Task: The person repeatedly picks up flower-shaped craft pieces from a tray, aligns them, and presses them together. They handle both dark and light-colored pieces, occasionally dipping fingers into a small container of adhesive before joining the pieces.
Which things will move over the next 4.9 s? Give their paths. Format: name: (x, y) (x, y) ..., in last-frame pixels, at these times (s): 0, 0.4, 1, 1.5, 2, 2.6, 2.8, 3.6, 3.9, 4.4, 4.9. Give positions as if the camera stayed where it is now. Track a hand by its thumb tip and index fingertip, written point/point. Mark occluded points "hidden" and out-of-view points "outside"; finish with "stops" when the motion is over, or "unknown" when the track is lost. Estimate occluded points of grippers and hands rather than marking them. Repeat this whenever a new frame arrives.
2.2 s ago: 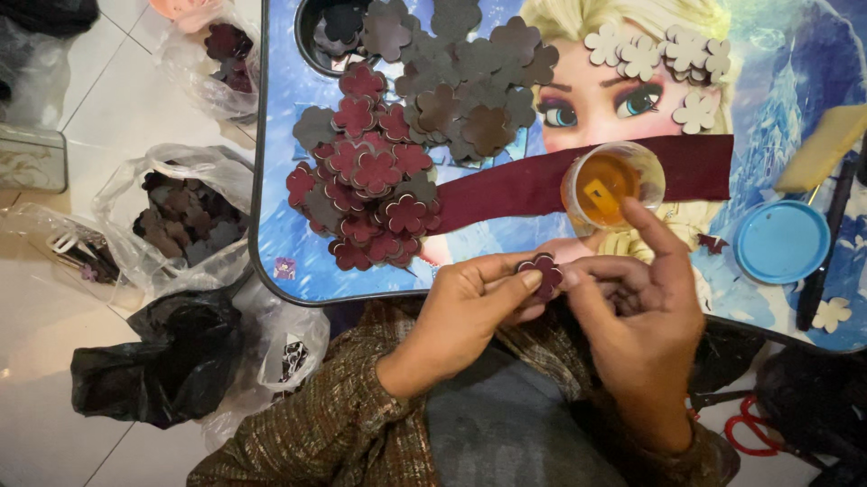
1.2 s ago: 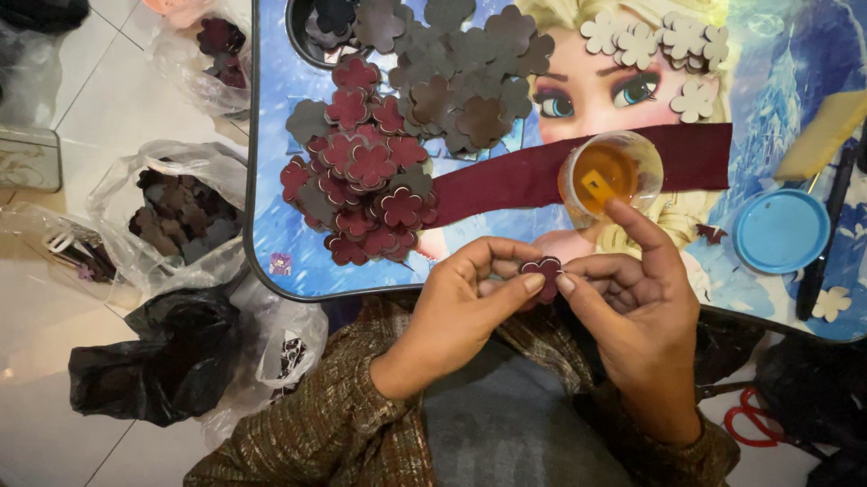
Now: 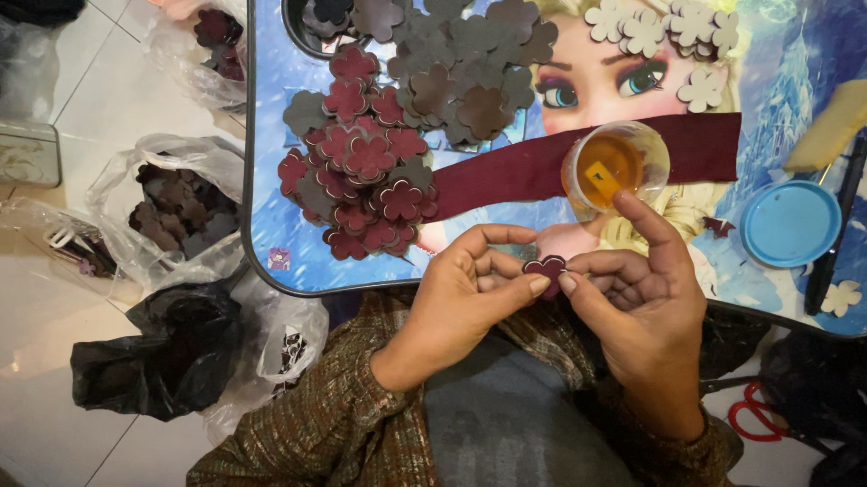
layered maroon flower piece: (546, 275) (545, 274) (546, 272) (547, 281) (543, 276) (544, 269) (449, 220) (466, 234) (514, 260) (515, 274) (524, 294)
left hand: (537, 282)/(531, 238) (534, 283)/(531, 236) (533, 274)/(533, 238) (536, 284)/(538, 242) (529, 275)/(528, 234) (543, 280)/(537, 228) (441, 233)/(426, 182) (460, 244)/(451, 191) (512, 273)/(509, 221) (520, 282)/(518, 231) (520, 305)/(523, 251)
right hand: (571, 280)/(622, 196) (570, 279)/(621, 197) (570, 278)/(624, 195) (571, 285)/(618, 201) (598, 277)/(655, 201) (566, 299)/(624, 207) (614, 267)/(659, 199) (640, 272)/(732, 212) (552, 297)/(671, 192) (574, 262)/(685, 167) (586, 246)/(709, 186)

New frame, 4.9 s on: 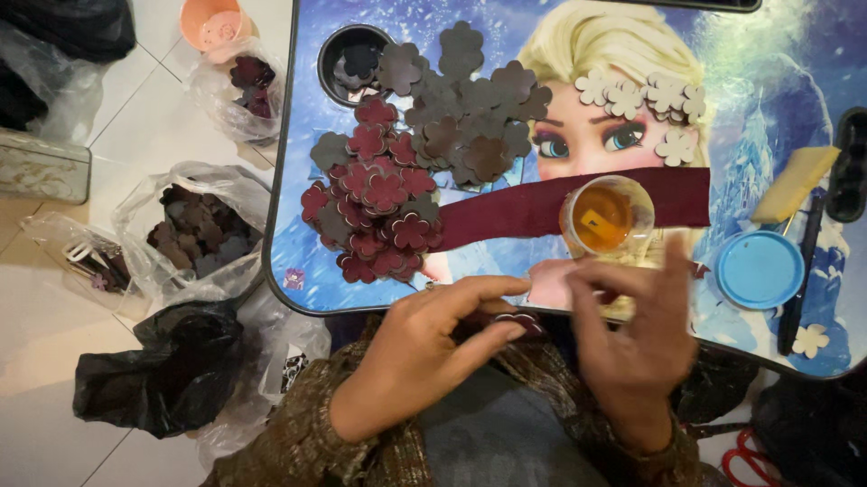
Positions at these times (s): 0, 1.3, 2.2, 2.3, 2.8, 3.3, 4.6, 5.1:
dark brown flower piece: (402, 68) (396, 64) (498, 232) (498, 232) (498, 232) (516, 256) (512, 258) (520, 258)
left hand: (514, 334)/(518, 285) (393, 68)/(382, 36) (474, 172)/(483, 117) (479, 185)/(483, 157) (461, 229)/(466, 218) (494, 210)/(479, 193) (422, 148)/(417, 135) (494, 262)/(501, 246)
right hand: (576, 284)/(680, 235) (645, 268)/(676, 246) (619, 264)/(686, 222) (593, 273)/(672, 228) (513, 251)/(568, 194) (517, 258)/(572, 182) (517, 247)/(573, 175) (721, 179)/(854, 94)

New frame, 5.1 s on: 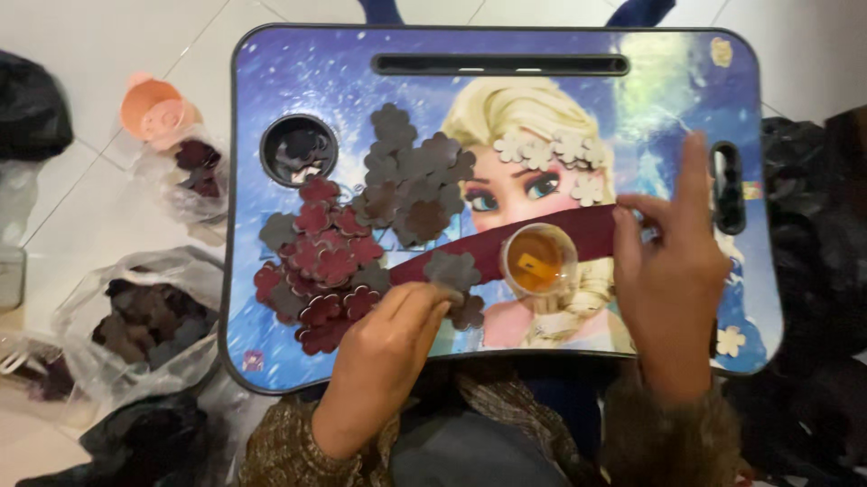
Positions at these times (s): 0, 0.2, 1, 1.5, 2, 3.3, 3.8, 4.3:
small maroon flower with white back: (588, 191) (590, 189) (487, 341) (479, 341) (475, 337) (488, 332) (499, 355) (499, 352)
left hand: (445, 314)/(450, 298) (448, 316)/(447, 291) (476, 338)/(482, 329) (469, 338)/(477, 330) (465, 335)/(473, 325) (474, 334)/(483, 306) (486, 354)/(499, 316) (482, 350)/(494, 311)
right hand: (625, 215)/(702, 142) (587, 196)/(642, 116) (530, 324)/(570, 251) (515, 297)/(539, 253) (522, 296)/(549, 250) (578, 400)/(577, 360) (531, 376)/(510, 352) (529, 383)/(510, 361)

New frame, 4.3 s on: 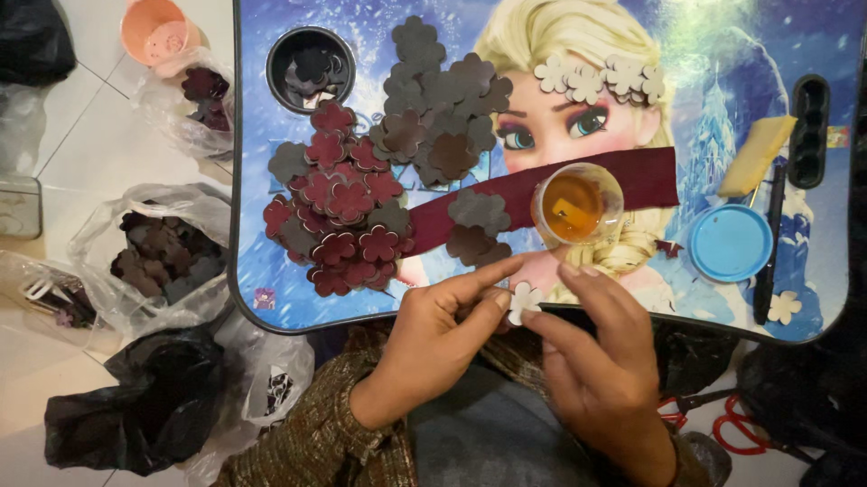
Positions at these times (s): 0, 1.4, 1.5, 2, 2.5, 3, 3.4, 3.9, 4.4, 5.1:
small maroon flower with white back: (523, 303) (562, 319) (559, 328) (546, 340) (529, 338) (525, 336) (520, 326) stops
dark brown flower piece: (469, 243) (459, 247) (469, 272) (520, 315) (522, 331) stops
left hand: (505, 300)/(520, 260) (449, 261)/(437, 253) (459, 270)/(450, 261) (492, 294)/(511, 264) (494, 301)/(516, 267) (499, 304)/(516, 266) (519, 339)/(513, 264) (510, 332)/(502, 254) (494, 314)/(496, 260) (513, 335)/(506, 265)
right hand: (555, 337)/(536, 313) (586, 329)/(636, 275) (584, 338)/(629, 277) (569, 341)/(609, 255) (553, 341)/(582, 244) (545, 337)/(587, 247) (541, 332)/(590, 248) (545, 337)/(589, 251) (555, 328)/(594, 249) (545, 331)/(577, 255)

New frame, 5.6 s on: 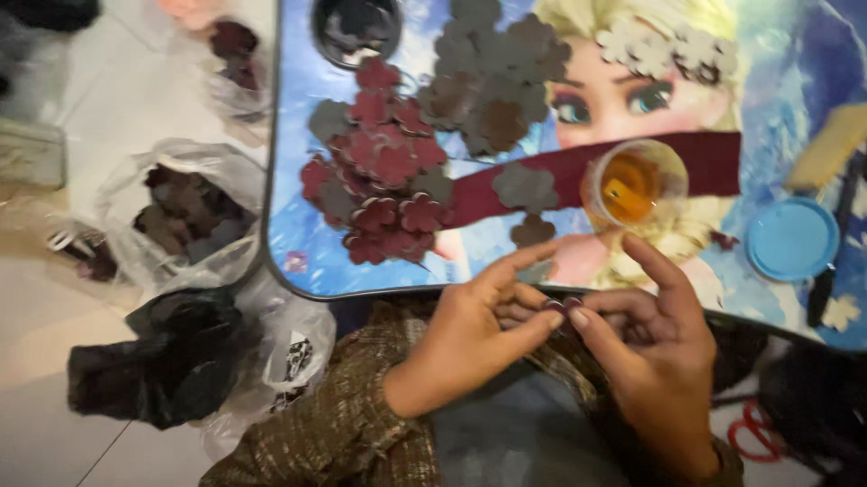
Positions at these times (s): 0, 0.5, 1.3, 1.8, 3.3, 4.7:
small maroon flower with white back: (564, 310) (560, 300) hidden hidden (464, 294) (546, 336)
dark brown flower piece: (564, 310) (560, 300) hidden hidden (464, 294) (546, 336)
left hand: (557, 319)/(556, 243) (545, 307)/(543, 241) (380, 157)/(340, 101) (378, 206)/(362, 187) (473, 312)/(456, 263) (532, 319)/(529, 287)
right hand: (581, 319)/(631, 245) (579, 322)/(624, 234) (583, 302)/(632, 219) (569, 296)/(610, 215) (488, 275)/(517, 191) (538, 348)/(606, 254)

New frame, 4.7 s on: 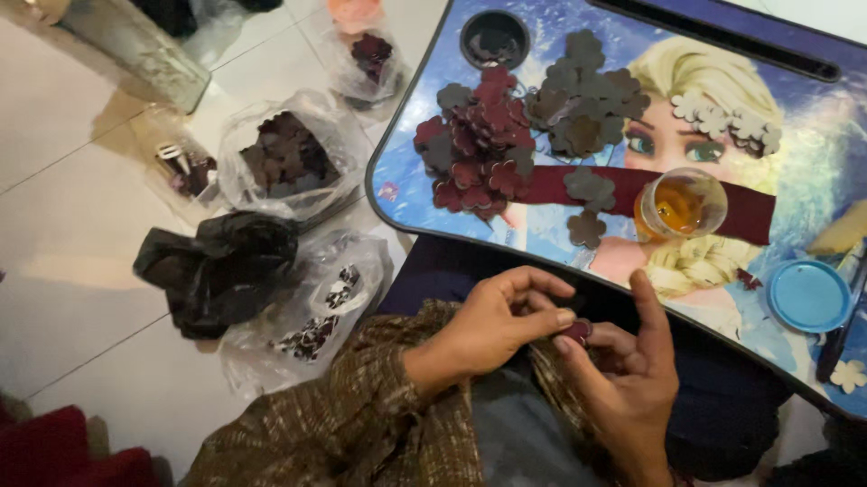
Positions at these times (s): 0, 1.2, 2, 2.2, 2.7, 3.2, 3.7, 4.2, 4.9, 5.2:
small maroon flower with white back: (576, 331) hidden hidden (408, 166) stops
dark brown flower piece: (576, 331) hidden hidden (408, 166) stops
dark brown flower piece: (583, 135) (583, 135) (583, 135) (583, 135) (587, 135) hidden hidden hidden (586, 187) (597, 242)
left hand: (564, 319)/(566, 296) (427, 210)/(407, 157) (420, 216)/(402, 158) (419, 210)/(400, 152) (571, 140)/(576, 119) (569, 155)/(576, 135) (563, 150)/(578, 133) (574, 158)/(583, 150) (571, 180)/(564, 169) (589, 221)/(594, 194)
right hand: (563, 348)/(642, 280) (615, 361)/(695, 327) (627, 340)/(687, 298) (650, 313)/(713, 274) (635, 302)/(688, 266) (620, 302)/(674, 266) (612, 300)/(670, 266) (607, 301)/(666, 266) (614, 304)/(671, 266) (585, 291)/(686, 244)

